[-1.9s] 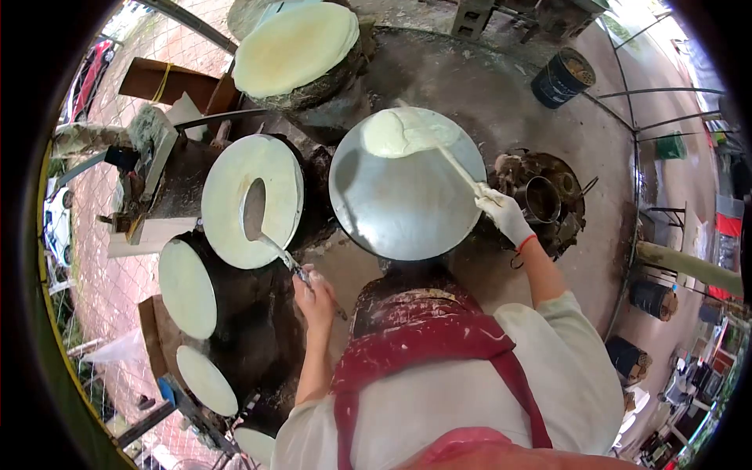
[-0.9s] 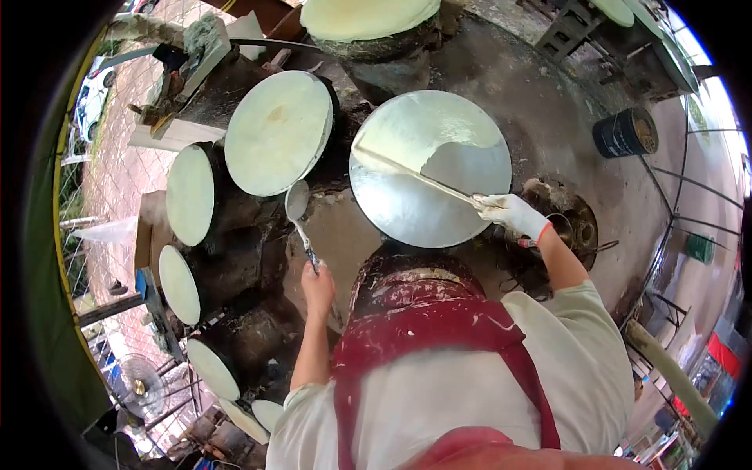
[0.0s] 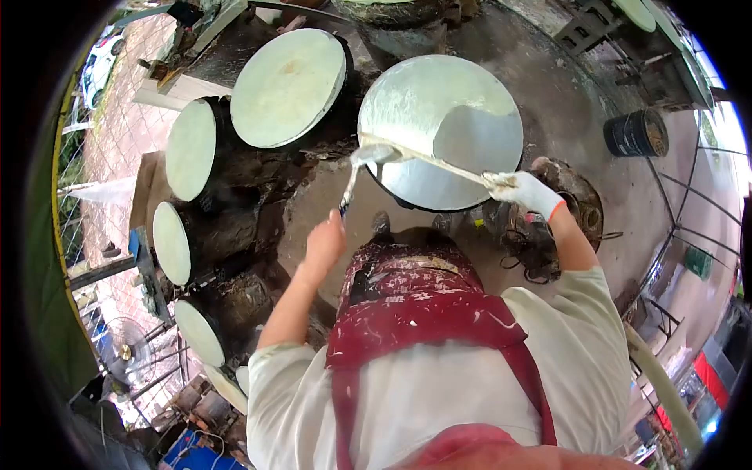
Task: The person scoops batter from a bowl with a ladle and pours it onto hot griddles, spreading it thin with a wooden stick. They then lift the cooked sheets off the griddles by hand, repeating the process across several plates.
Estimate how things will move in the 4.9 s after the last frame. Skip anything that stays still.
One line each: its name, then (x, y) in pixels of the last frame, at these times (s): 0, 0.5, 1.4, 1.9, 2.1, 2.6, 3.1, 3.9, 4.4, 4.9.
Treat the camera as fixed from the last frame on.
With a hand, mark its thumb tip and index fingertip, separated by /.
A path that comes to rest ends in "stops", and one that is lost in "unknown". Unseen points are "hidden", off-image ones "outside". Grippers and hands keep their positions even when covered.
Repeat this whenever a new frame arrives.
metal ladle: (349, 192) (282, 198) (281, 255) (312, 258) (314, 256) (310, 262) (330, 249) (419, 155) (394, 198) (277, 251)
wooden spreading stick: (447, 167) (379, 171) (466, 192) (475, 192) (481, 172) (469, 118) (508, 201) (466, 222) (424, 197) (471, 211)
left hand: (341, 224)/(335, 223) (288, 233)/(291, 230) (292, 269)/(298, 270) (324, 271)/(332, 274) (326, 270)/(333, 272) (323, 276)/(329, 278) (342, 266)/(349, 269) (424, 165)/(423, 170) (402, 194)/(401, 195) (270, 264)/(281, 268)
right hand: (496, 197)/(488, 184) (376, 195)/(368, 201) (459, 219)/(459, 228) (479, 225)/(481, 221) (500, 220)/(510, 206) (491, 169)/(503, 144) (503, 231)/(503, 220) (460, 251)/(469, 239) (428, 244)/(427, 233) (471, 247)/(481, 232)

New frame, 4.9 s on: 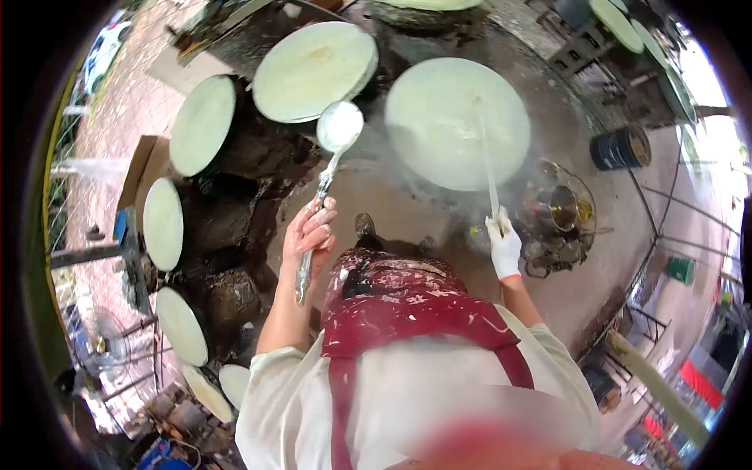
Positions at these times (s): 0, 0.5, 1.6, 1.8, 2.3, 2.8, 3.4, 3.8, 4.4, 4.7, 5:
metal ladle: (323, 188) (187, 206) (168, 200) (174, 186) (186, 152) (182, 252) (342, 412) (348, 398) (362, 415) outside outside
wooden spreading stick: (491, 188) (362, 153) outside outside outside (412, 2) (271, 340) (303, 350) (359, 382) (320, 381) (287, 315)
thin round cooked sheet: (314, 70) (304, 72) (342, 4) outside outside outside stops
left hand: (310, 205)/(326, 206) (187, 214)/(192, 211) (167, 207)/(174, 203) (173, 197)/(178, 190) (181, 168)/(182, 163) (188, 265)/(189, 258) (350, 410)/(353, 409) (353, 397)/(360, 397) (363, 418)/(361, 415) outside/(349, 469) (315, 469)/(316, 462)
right hand: (492, 221)/(500, 209) (382, 187)/(391, 174) outside outside outside (392, 7)/(409, 5) (289, 334)/(275, 326) (313, 348)/(304, 339) (370, 365)/(368, 360) (352, 365)/(338, 360) (323, 314)/(311, 302)

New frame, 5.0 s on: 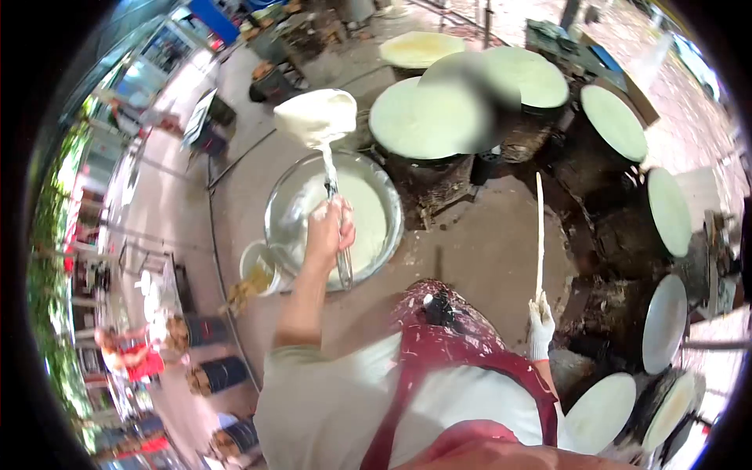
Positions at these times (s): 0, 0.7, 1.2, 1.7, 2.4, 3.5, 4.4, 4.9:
metal ladle: (331, 184) (670, 326) (682, 367) (709, 303) (700, 281) (684, 271) (679, 285) (699, 271)
wooden spreading stick: (541, 258) (611, 400) (660, 390) (667, 364) (674, 352) (675, 351) (671, 348) (674, 324)
left hand: (338, 197)/(350, 206) (670, 320)/(664, 331) (680, 370)/(676, 372) (702, 307)/(701, 306) (696, 284)/(694, 283) (680, 277)/(678, 276) (676, 281)/(677, 276) (694, 267)/(692, 266)
right hand: (531, 305)/(542, 293) (581, 413)/(584, 413) (644, 392)/(642, 401) (658, 362)/(654, 370) (664, 361)/(659, 362) (667, 374)/(663, 370) (664, 374)/(660, 369) (674, 318)/(671, 316)

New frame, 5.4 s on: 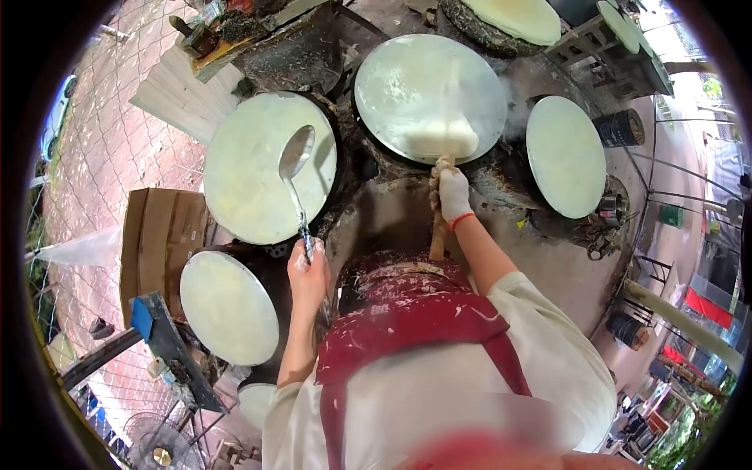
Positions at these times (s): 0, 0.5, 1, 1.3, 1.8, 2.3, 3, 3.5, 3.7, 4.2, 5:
metal ladle: (301, 215) (363, 211) (399, 201) (397, 204) (429, 182) (436, 125) (440, 127) (446, 127) (437, 141) (285, 309) (266, 422)
wooden spreading stick: (447, 159) (466, 161) (473, 153) (485, 70) (508, 141) (525, 125) (483, 140) (502, 131) (485, 157) (428, 192) (298, 314)
left hand: (319, 242)/(322, 246) (386, 232)/(387, 237) (419, 219)/(420, 225) (421, 222)/(421, 226) (445, 199)/(445, 205) (450, 139)/(449, 150) (447, 125)/(451, 130) (437, 147)/(456, 155) (427, 145)/(449, 146) (298, 317)/(314, 319) (275, 428)/(276, 421)
right hand: (440, 162)/(433, 175) (475, 173)/(476, 184) (501, 182)/(502, 171) (504, 100)/(515, 90) (513, 174)/(507, 167) (537, 150)/(529, 145) (496, 183)/(492, 178) (510, 159)/(505, 153) (505, 176)/(501, 162) (476, 219)/(474, 203) (348, 316)/(335, 300)

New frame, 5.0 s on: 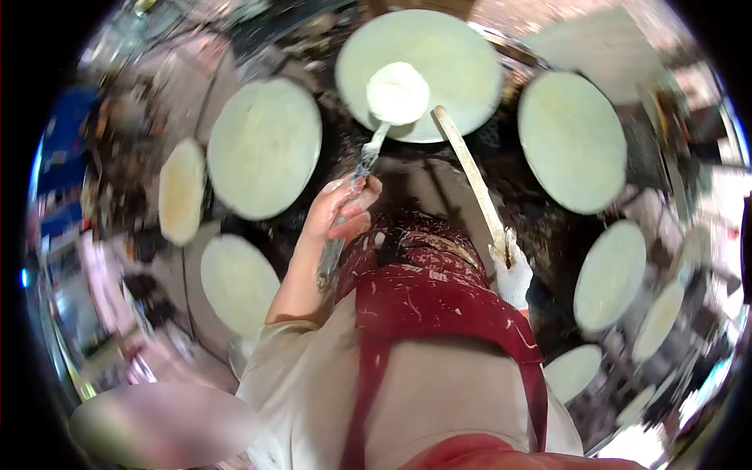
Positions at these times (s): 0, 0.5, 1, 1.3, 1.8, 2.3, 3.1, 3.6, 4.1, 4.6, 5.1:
metal ladle: (367, 162) (257, 287) (212, 300) (197, 279) (235, 191) (504, 215) (587, 238) (372, 209) (251, 127) (188, 185) (212, 271)
wooden spreading stick: (478, 188) (388, 114) (268, 78) (247, 78) (644, 147) (709, 356) (670, 300) (635, 224) (312, 97) (275, 123) (288, 98)
thin round cooked sheet: (264, 148) (264, 148) (263, 141) (235, 144) (536, 158) (674, 346) (664, 310) (664, 310) (664, 310) (664, 310) hidden
left hand: (356, 178)/(377, 183) (259, 304)/(269, 295) (215, 315)/(221, 306) (198, 293)/(205, 285) (221, 204)/(238, 202) (475, 215)/(507, 219) (582, 245)/(589, 261) (360, 213)/(381, 218) (264, 127)/(262, 134) (202, 188)/(204, 189) (225, 267)/(228, 264)
right hand: (495, 252)/(509, 237) (426, 146)/(431, 125) (282, 99)/(287, 60) (244, 103)/(246, 89) (607, 187)/(616, 163) (698, 361)/(706, 352) (661, 319)/(670, 316) (616, 260)/(627, 253) (334, 128)/(345, 108) (295, 144)/(310, 139) (305, 114)/(310, 103)

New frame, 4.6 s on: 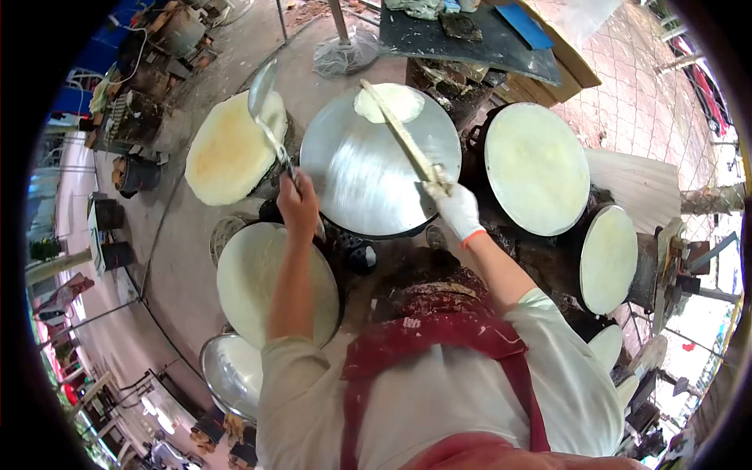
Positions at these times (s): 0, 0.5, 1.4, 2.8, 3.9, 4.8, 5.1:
metal ladle: (284, 159) (291, 288) (337, 291) (366, 275) (298, 341) (358, 323) (362, 331)
wooden spreading stick: (414, 153) (440, 138) (410, 149) (423, 181) (398, 226) (444, 170) (420, 102)
left hand: (305, 174)/(301, 175) (315, 290)/(319, 288) (353, 295)/(356, 300) (375, 296)/(365, 294) (317, 350)/(320, 349) (378, 326)/(381, 327) (382, 335)/(379, 333)
right hand: (430, 188)/(438, 189) (453, 165)/(454, 155) (437, 154)/(428, 153) (475, 173)/(461, 169) (413, 248)/(425, 248) (475, 197)/(477, 179) (437, 110)/(442, 91)

